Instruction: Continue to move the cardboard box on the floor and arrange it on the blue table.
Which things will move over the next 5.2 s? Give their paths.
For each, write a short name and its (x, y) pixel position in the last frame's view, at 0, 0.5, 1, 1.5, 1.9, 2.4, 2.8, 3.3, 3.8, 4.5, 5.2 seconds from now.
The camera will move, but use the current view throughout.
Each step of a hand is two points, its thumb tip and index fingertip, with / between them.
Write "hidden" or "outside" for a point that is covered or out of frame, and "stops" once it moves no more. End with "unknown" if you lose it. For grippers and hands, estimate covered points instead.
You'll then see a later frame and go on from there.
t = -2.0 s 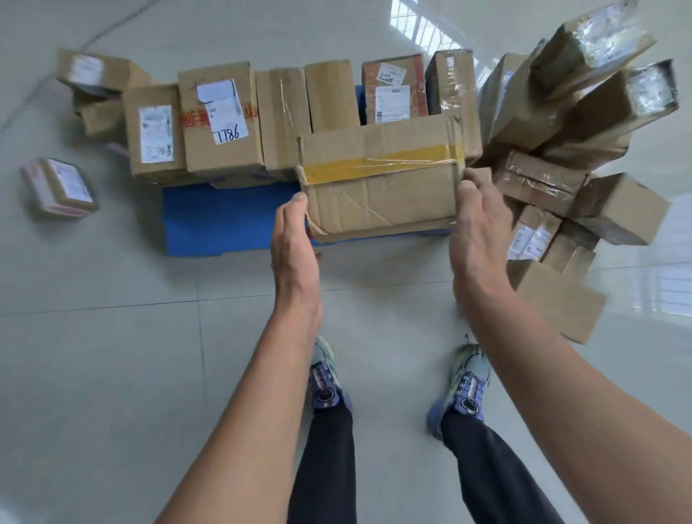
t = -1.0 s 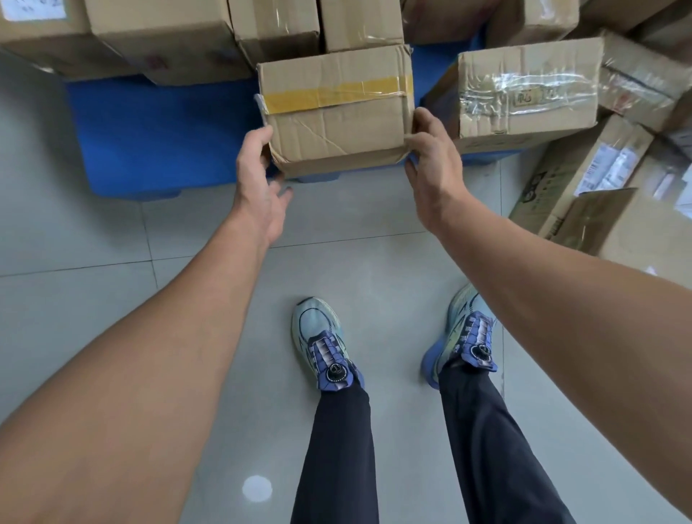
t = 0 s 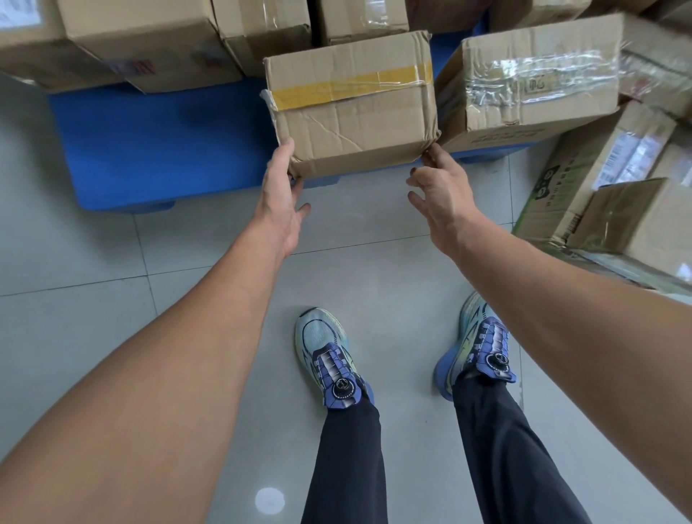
small plain creased cardboard box: (640, 227) (640, 227) (640, 227) (657, 242) (606, 238) (363, 260) (206, 212) (200, 150) (203, 148) (216, 143) (223, 133)
left hand: (292, 143)/(289, 146) (299, 133)/(299, 140) (496, 233)/(479, 243) outside/(642, 201) (648, 199)/(593, 209) (293, 251)/(297, 253) (84, 205)/(123, 208) (99, 127)/(131, 135) (103, 112)/(134, 120) (146, 157)/(153, 158) (157, 156)/(171, 158)
right hand: (414, 185)/(427, 150) (418, 181)/(433, 151) (644, 254)/(648, 229) outside outside (438, 245)/(428, 226) (230, 201)/(223, 178) (213, 164)/(237, 133) (232, 202)/(261, 175) (263, 227)/(272, 188) (263, 211)/(290, 176)

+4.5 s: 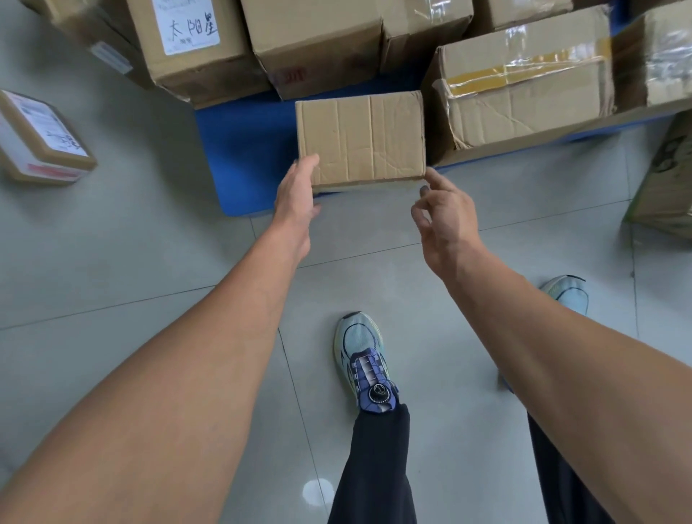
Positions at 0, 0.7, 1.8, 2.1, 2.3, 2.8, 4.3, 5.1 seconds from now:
small plain creased cardboard box: (361, 140) (373, 130) (379, 133) stops
zipper-strip cardboard box with red print: (103, 38) (103, 38) (103, 38) (103, 38) (103, 38) (103, 38) outside (45, 24)
left hand: (316, 159)/(304, 160) (329, 157)/(323, 159) (250, 215)/(287, 202) (45, 214)/(168, 188) outside/(63, 217) outside outside outside
right hand: (423, 219)/(420, 180) (423, 203)/(438, 167) (387, 199)/(382, 153) (225, 175)/(235, 104) (95, 204)/(133, 121) outside outside outside/(113, 27)

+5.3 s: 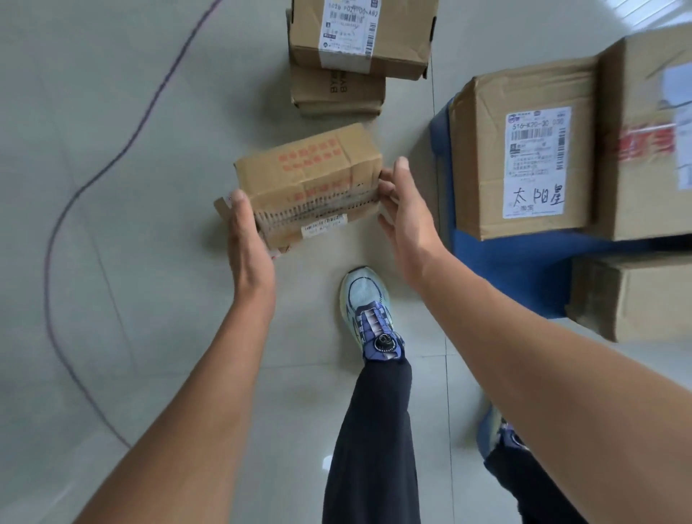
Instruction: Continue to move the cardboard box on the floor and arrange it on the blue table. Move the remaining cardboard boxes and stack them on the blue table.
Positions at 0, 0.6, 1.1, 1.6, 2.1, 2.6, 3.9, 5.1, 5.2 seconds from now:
zipper-strip cardboard box with red print: (309, 186) (456, 347) (521, 301) (525, 300) (521, 304) (525, 307) (538, 315) stops
left hand: (237, 193)/(255, 194) (376, 353)/(397, 340) (469, 303)/(471, 290) (476, 313)/(469, 297) (475, 318)/(469, 301) (477, 324)/(460, 306) outside outside outside
right hand: (401, 160)/(365, 174) (562, 338)/(518, 359) (599, 313)/(564, 311) (592, 314)/(566, 316) (569, 329)/(557, 317) (564, 346)/(565, 312) outside outside outside

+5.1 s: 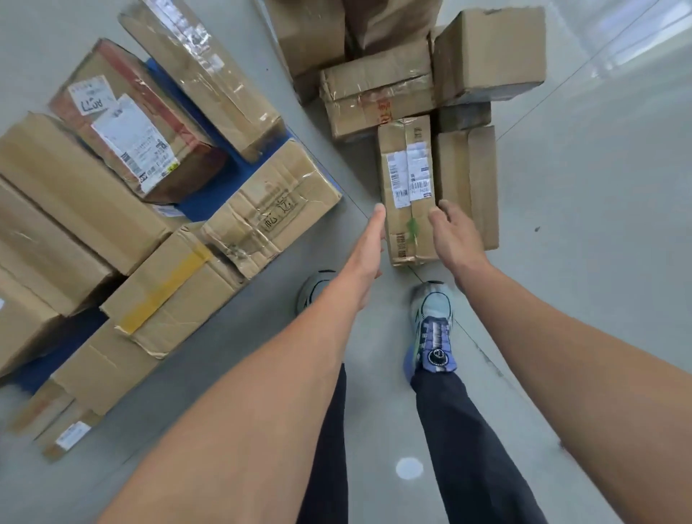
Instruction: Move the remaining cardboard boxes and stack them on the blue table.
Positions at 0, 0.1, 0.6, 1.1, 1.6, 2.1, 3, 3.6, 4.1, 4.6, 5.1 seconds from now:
cardboard box with green stripe and cat logo: (409, 190) (409, 188) (412, 191) (438, 138) (144, 217) outside outside outside outside outside outside
left hand: (382, 206)/(390, 218) (385, 198)/(397, 203) (388, 208)/(403, 211) (419, 203)/(392, 166) (30, 388)/(90, 294) outside outside outside outside outside outside
right hand: (434, 208)/(436, 200) (434, 202)/(433, 196) (448, 187)/(442, 179) (520, 110)/(461, 139) outside outside outside outside outside outside outside

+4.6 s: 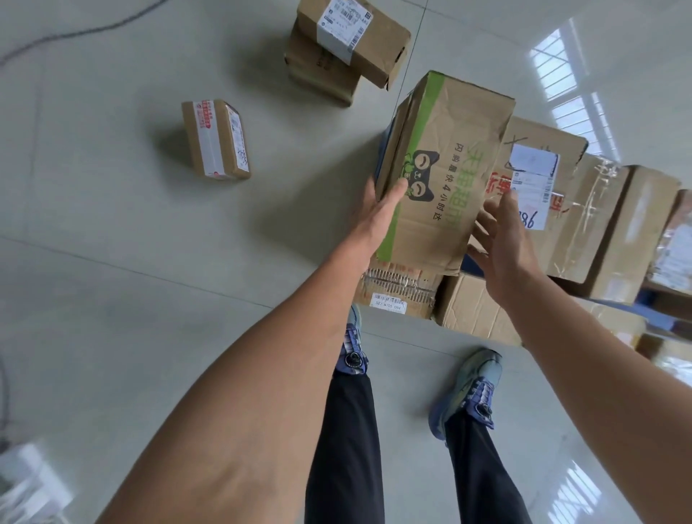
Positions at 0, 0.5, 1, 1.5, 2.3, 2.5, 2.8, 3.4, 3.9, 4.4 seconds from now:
small labeled box with white and red tape: (216, 139) (216, 139) (216, 139) (217, 139) (218, 155) (217, 205) (299, 310) (401, 297) (395, 286) (397, 286)
left hand: (405, 177)/(368, 176) (346, 220)/(327, 213) (215, 185)/(217, 185) (189, 111)/(191, 118) (146, 118)/(163, 143) (127, 185)/(155, 200) (222, 315)/(256, 312) (338, 294)/(357, 294) (343, 286)/(361, 284) (344, 284)/(363, 283)
right hand: (510, 192)/(477, 201) (510, 184)/(482, 184) (294, 166)/(303, 179) (250, 142)/(250, 157) (256, 153)/(232, 160) (259, 196)/(227, 204) (352, 330)/(333, 315) (435, 338)/(420, 324) (426, 328)/(420, 310) (424, 325)/(421, 313)

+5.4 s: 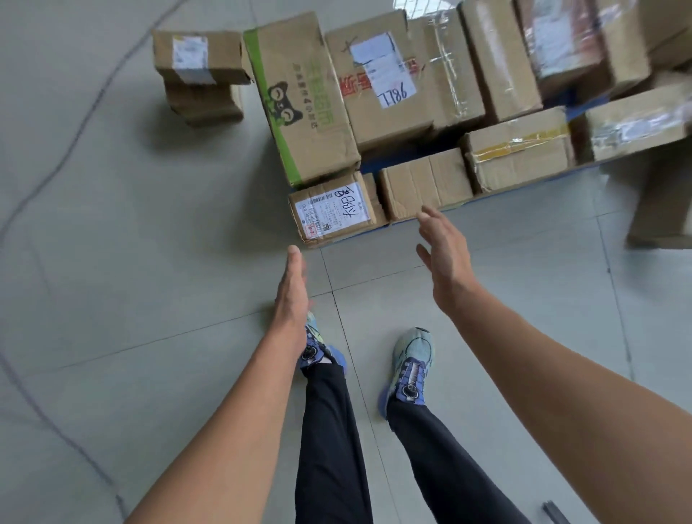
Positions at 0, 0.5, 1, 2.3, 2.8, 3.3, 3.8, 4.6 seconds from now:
long plain cardboard box with brown tape: (663, 200) (663, 200) (663, 200) (651, 209) outside outside (541, 122) (430, 167)
left hand: (293, 247)/(301, 251) (599, 196)/(564, 211) outside outside outside outside (558, 95)/(504, 117) (387, 166)/(373, 181)
right hand: (418, 216)/(421, 205) (656, 199)/(632, 192) outside outside outside outside outside/(687, 59) (529, 120)/(503, 135)

